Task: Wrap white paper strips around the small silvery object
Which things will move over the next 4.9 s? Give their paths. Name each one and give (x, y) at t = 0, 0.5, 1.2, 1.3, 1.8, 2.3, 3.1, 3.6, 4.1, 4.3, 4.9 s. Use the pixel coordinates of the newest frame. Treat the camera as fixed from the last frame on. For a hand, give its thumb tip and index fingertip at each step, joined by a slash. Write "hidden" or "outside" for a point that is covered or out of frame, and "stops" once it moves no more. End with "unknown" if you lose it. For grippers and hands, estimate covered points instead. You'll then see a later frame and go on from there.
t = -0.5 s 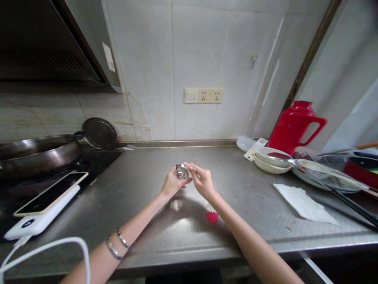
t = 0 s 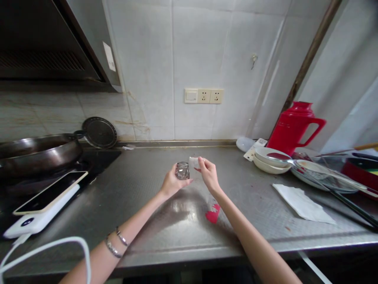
small folded white paper strip: (194, 163) (191, 165) (192, 165) (193, 166) (191, 165) (182, 169) (188, 170) (181, 175) (189, 165) stops
left hand: (193, 181)/(185, 167) (190, 181)/(183, 165) (191, 184)/(181, 162) (192, 183)/(182, 163) (194, 189)/(187, 166) (192, 185)/(186, 166) (195, 189)/(189, 168) (191, 185)/(186, 169) (194, 183)/(188, 167) stops
right hand: (198, 158)/(192, 161) (183, 177)/(182, 161) (188, 165)/(184, 167) (191, 162)/(186, 168) (191, 165)/(184, 167) (189, 175)/(178, 170) (191, 172)/(181, 169) (188, 179)/(176, 176) (192, 165)/(185, 164) (191, 168)/(183, 165) (190, 168)/(183, 165)

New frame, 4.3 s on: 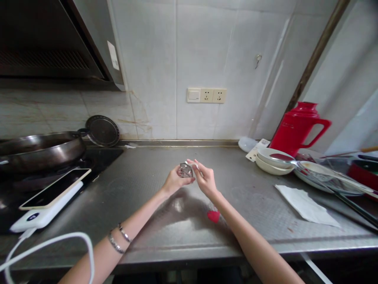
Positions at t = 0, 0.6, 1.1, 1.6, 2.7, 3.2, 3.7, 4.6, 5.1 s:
small folded white paper strip: (191, 166) (189, 165) (181, 173) (190, 162) (193, 162) (194, 164) (197, 164) (199, 160) (187, 167)
right hand: (193, 167)/(186, 164) (192, 167)/(185, 164) (188, 176)/(178, 175) (195, 164)/(187, 161) (191, 163)/(186, 165) (193, 164)/(186, 165) (200, 160)/(192, 162) (202, 158)/(195, 161) (190, 169)/(181, 168)

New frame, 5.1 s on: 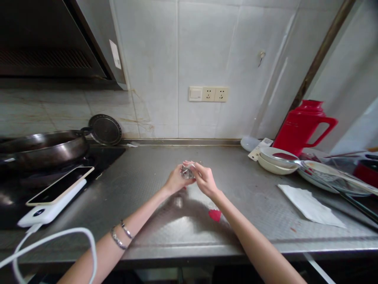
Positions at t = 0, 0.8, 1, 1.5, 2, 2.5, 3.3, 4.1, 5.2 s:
small silvery faceted object: (187, 172) (189, 173) (190, 174) (188, 170) (186, 169) (185, 172) (186, 168) (187, 169) (188, 162)
small folded white paper strip: (188, 166) (192, 166) (191, 168) (196, 161) (198, 160) (184, 167) (191, 161) (195, 161) (195, 157)
left hand: (196, 179)/(192, 168) (198, 183)/(193, 168) (198, 182)/(194, 170) (198, 179)/(189, 166) (194, 178)/(188, 167) (193, 179)/(189, 168) (198, 174)/(190, 167) (197, 175)/(191, 172) (197, 175)/(187, 153)
right hand: (191, 168)/(182, 167) (193, 166)/(184, 166) (194, 165)/(186, 171) (196, 161)/(189, 164) (199, 162)/(191, 159) (190, 173)/(180, 170) (193, 163)/(186, 161) (198, 159)/(191, 160) (189, 164)/(188, 157)

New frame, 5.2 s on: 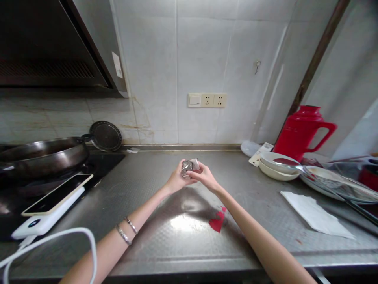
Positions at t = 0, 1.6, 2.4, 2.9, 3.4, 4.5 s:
small silvery faceted object: (187, 169) hidden (191, 178) (188, 179) (190, 176) (189, 176)
small folded white paper strip: (195, 164) (199, 162) (198, 163) (187, 174) (199, 162) (189, 168)
right hand: (189, 171)/(187, 164) (202, 162)/(194, 161) (199, 165)/(191, 163) (190, 178)/(183, 178) (202, 161)/(196, 164) (193, 171)/(186, 167)

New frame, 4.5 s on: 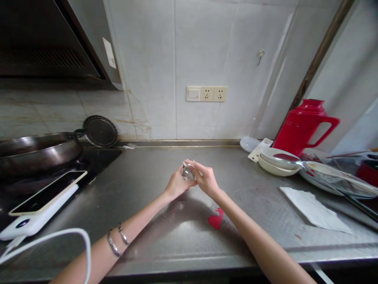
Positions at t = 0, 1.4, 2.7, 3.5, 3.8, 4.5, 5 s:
small folded white paper strip: (188, 164) (188, 173) (194, 159) (194, 158) (191, 162) (189, 164) (193, 162)
left hand: (198, 181)/(192, 170) (195, 176)/(189, 170) (196, 186)/(182, 153) (198, 182)/(188, 164) (197, 179)/(187, 165) (199, 187)/(191, 169) (197, 180)/(187, 166)
right hand: (192, 167)/(184, 163) (191, 174)/(185, 176) (191, 166)/(186, 164) (198, 160)/(194, 165) (194, 166)/(188, 164) (194, 165)/(189, 167) (199, 162)/(195, 167)

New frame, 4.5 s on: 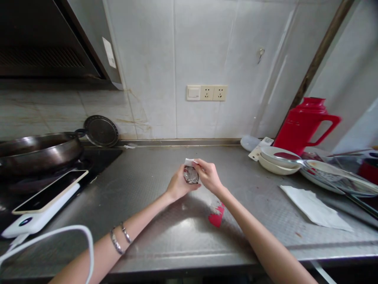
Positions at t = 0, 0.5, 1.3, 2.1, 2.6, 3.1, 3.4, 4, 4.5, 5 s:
small silvery faceted object: (191, 174) (186, 171) (184, 166) (184, 167) (185, 166) (184, 166) (187, 173) (184, 167) stops
small folded white paper strip: (190, 163) (193, 160) (183, 176) (192, 166) (189, 163) (195, 164) (186, 168) (182, 176) (193, 160) (186, 159)
left hand: (199, 186)/(191, 168) (197, 178)/(187, 165) (193, 176)/(186, 167) (195, 173)/(187, 167) (197, 171)/(192, 167) (196, 171)/(187, 165) (197, 180)/(189, 168) (189, 178)/(184, 165) (196, 173)/(189, 167) (193, 167)/(193, 168)
right hand: (195, 163)/(190, 166) (199, 161)/(195, 165) (189, 175)/(180, 176) (196, 166)/(189, 168) (195, 167)/(187, 165) (199, 163)/(195, 167) (194, 169)/(183, 166) (188, 179)/(177, 180) (197, 159)/(191, 160) (184, 181)/(185, 158)

